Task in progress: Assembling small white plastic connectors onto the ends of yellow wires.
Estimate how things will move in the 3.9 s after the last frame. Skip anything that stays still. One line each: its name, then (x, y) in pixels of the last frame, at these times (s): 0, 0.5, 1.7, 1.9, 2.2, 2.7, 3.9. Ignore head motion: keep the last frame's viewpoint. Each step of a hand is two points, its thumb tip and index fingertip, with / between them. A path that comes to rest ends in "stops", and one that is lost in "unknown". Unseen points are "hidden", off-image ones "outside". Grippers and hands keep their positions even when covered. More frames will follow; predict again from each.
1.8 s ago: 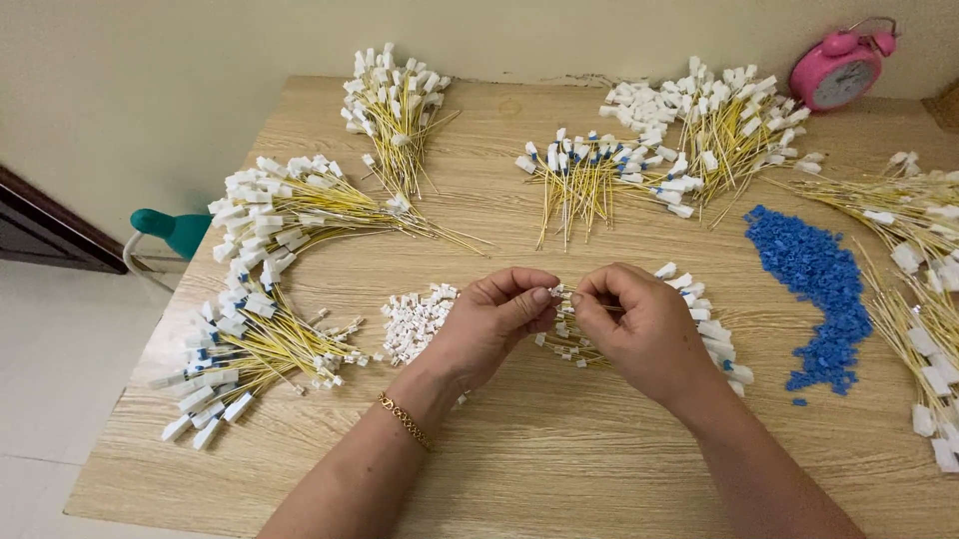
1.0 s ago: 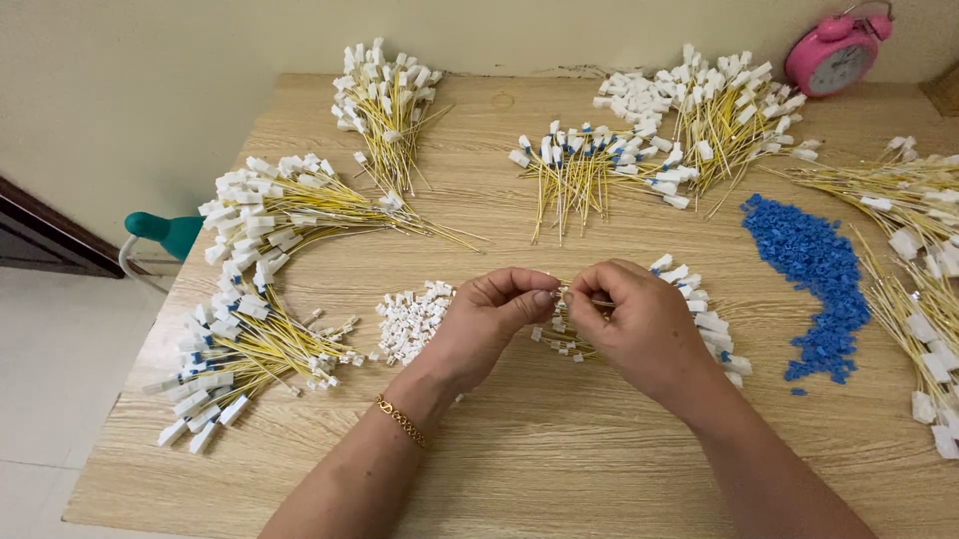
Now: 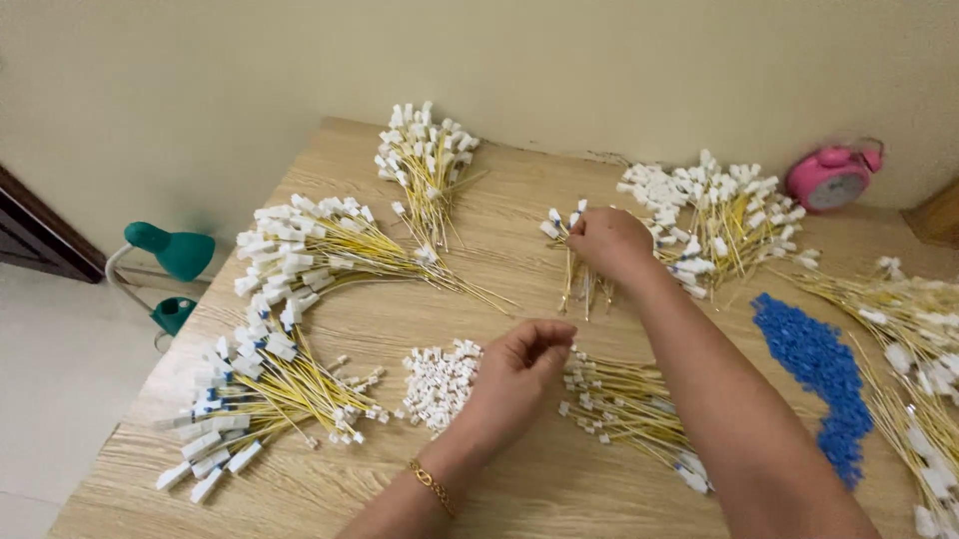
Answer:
yellow wire with white and blue end: (571, 258) (584, 232) (634, 331) (640, 332) (599, 362) (595, 352) (596, 362)
left hand: (563, 348)/(572, 335) (564, 347)/(574, 332) (570, 355)/(575, 350) (571, 353)/(573, 348) (578, 362)/(575, 354) (567, 355)/(569, 348) (565, 359)/(568, 358)
right hand: (569, 241)/(573, 239) (588, 219)/(596, 224) (692, 312)/(686, 308) (710, 304)/(706, 310) (597, 370)/(599, 350) (603, 363)/(606, 356) (591, 371)/(594, 362)

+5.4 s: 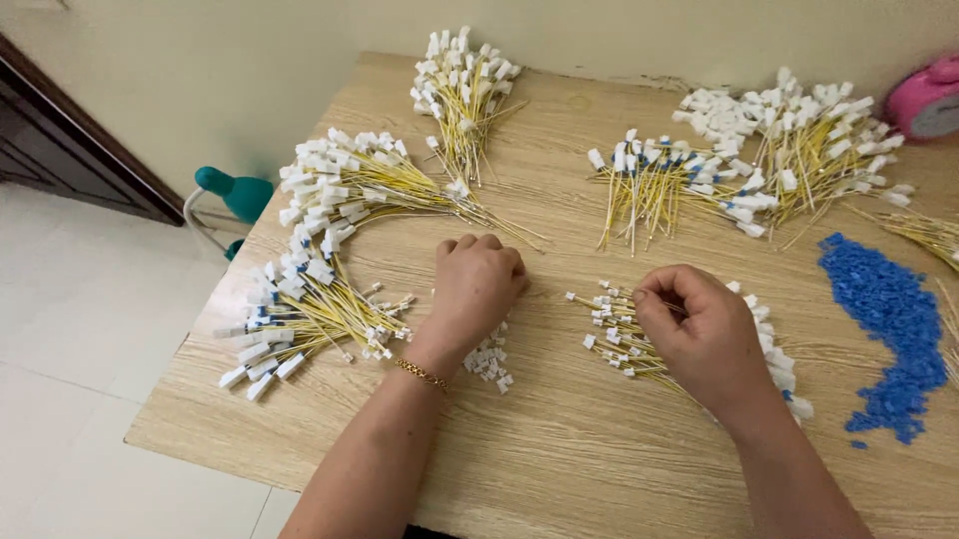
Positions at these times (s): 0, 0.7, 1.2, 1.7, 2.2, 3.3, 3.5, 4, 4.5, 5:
yellow wire with white and blue end: (668, 305) (663, 309) (658, 310) (658, 313) (654, 312) (649, 309) (658, 305) hidden hidden hidden
yellow wire with white and blue end: hidden hidden hidden hidden hidden hidden hidden (612, 185) (654, 163) (628, 291)
left hand: (522, 278)/(513, 274) (588, 283)/(603, 279) (597, 290)/(607, 285) (597, 295)/(607, 289) (598, 294)/(608, 288) (604, 297)/(612, 291) (609, 298)/(618, 287) (579, 267)/(589, 253) (571, 260)/(573, 231) (621, 296)/(631, 292)
right hand: (642, 300)/(644, 300) (639, 307)/(640, 308) (633, 305)/(637, 306) (634, 309)/(643, 304) (632, 310)/(642, 304) (625, 305)/(633, 304) (637, 302)/(643, 299) (601, 157)/(626, 157) (685, 122)/(694, 119) (675, 302)/(666, 277)

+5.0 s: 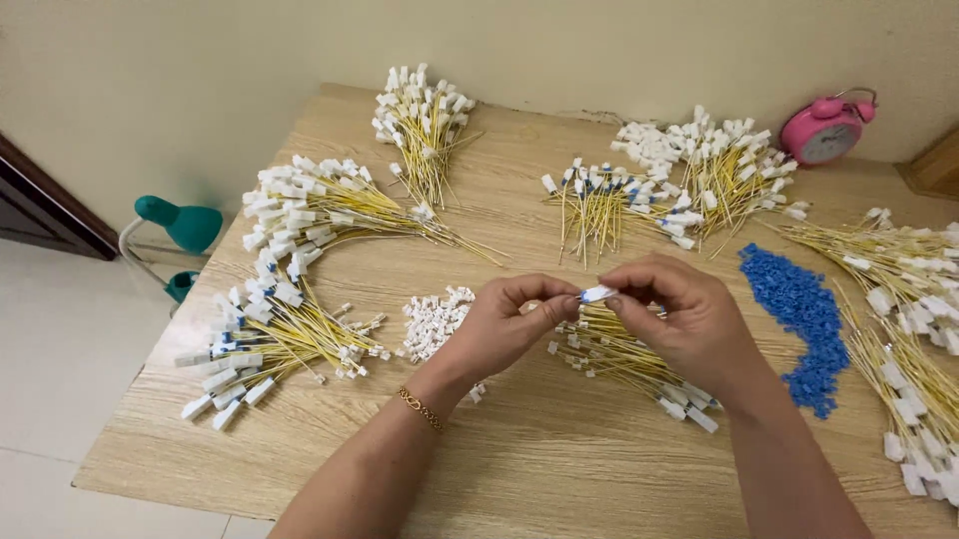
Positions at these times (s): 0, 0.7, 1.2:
left hand: (572, 304)/(581, 301) (561, 298)/(561, 301) (558, 298)/(564, 294)
right hand: (619, 307)/(610, 285) (582, 307)/(582, 281) (581, 301)/(578, 300)

